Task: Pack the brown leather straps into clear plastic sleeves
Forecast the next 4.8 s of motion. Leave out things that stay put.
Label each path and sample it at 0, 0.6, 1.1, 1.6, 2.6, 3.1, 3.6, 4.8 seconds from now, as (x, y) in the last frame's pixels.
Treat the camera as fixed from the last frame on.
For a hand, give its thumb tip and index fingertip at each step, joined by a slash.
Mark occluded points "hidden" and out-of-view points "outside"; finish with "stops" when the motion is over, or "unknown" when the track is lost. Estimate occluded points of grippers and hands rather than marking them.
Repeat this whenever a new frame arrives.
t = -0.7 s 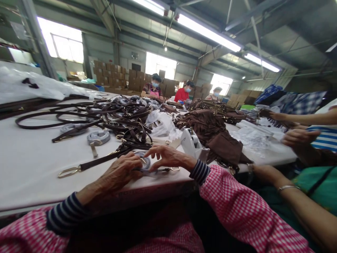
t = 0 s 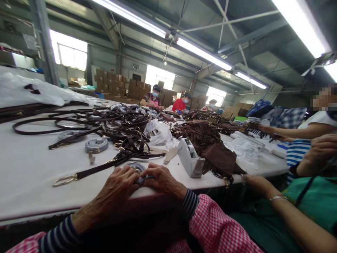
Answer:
coiled strap in plastic sleeve: (137, 171) (144, 161) (144, 161) (144, 169) (146, 154) (143, 156) (143, 164) (143, 172)
beige paper strip: (171, 155) (171, 155) (168, 159) (167, 173) (166, 174) (166, 171) (157, 180) hidden
left hand: (138, 182)/(139, 183) (146, 152)/(146, 156) (141, 155)/(144, 154) (141, 163)/(146, 162) (153, 152)/(148, 155) (147, 151)/(144, 154) (151, 156)/(147, 161) (147, 178)/(147, 183)
right hand: (141, 185)/(139, 179) (169, 161)/(167, 166) (167, 164)/(167, 165) (175, 189)/(167, 195) (161, 185)/(159, 190) (158, 193)/(157, 183) (153, 185)/(150, 173) (150, 182)/(149, 189)

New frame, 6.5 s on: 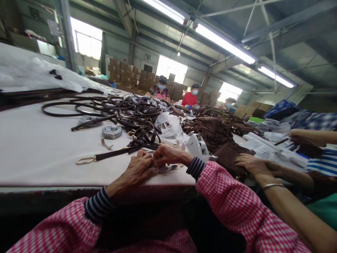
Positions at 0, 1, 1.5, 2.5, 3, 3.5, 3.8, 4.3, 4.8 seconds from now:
coiled strap in plastic sleeve: (158, 166) (156, 161) (158, 161) (157, 156) (155, 155) (154, 150) (155, 150) (154, 149) (153, 146)
piece of clear tape: hidden hidden hidden (212, 152) (214, 153) (216, 170) (177, 158) (157, 152) hidden
left hand: (157, 168)/(159, 168) (158, 167)/(154, 169) (161, 165)/(152, 168) (157, 163)/(158, 164) (155, 158)/(153, 160) (155, 152)/(151, 154) (155, 152)/(151, 155) (154, 152)/(152, 155) (154, 149)/(150, 154)
right hand: (156, 166)/(156, 168) (160, 167)/(160, 167) (162, 172)/(159, 166) (213, 152)/(215, 158) (215, 153)/(216, 155) (212, 168)/(217, 175) (176, 160)/(179, 167) (156, 150)/(159, 158) (155, 146)/(159, 156)

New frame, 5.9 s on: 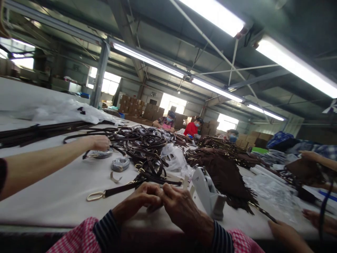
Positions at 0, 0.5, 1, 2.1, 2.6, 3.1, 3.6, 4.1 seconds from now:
beige paper strip: (115, 179) (115, 179) (117, 178) (167, 194) (165, 197) (192, 186) hidden hidden
brown leather strap with clasp: hidden hidden hidden hidden hidden hidden (159, 157) (169, 188)
left hand: (161, 201)/(161, 205) (152, 175)/(150, 185) (158, 208)/(155, 206) (161, 190)/(156, 192) (161, 191)/(158, 195) (157, 198)/(159, 196) (155, 200)/(160, 198) (154, 184)/(155, 186)

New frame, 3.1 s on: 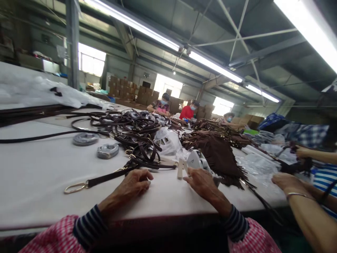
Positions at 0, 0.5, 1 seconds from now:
brown leather strap with clasp: hidden (151, 142) (161, 175)
left hand: (149, 184)/(152, 181) (146, 187)/(152, 184) (143, 171)/(146, 173)
right hand: (185, 177)/(188, 176) (151, 141)/(151, 141) (160, 158)/(158, 161)

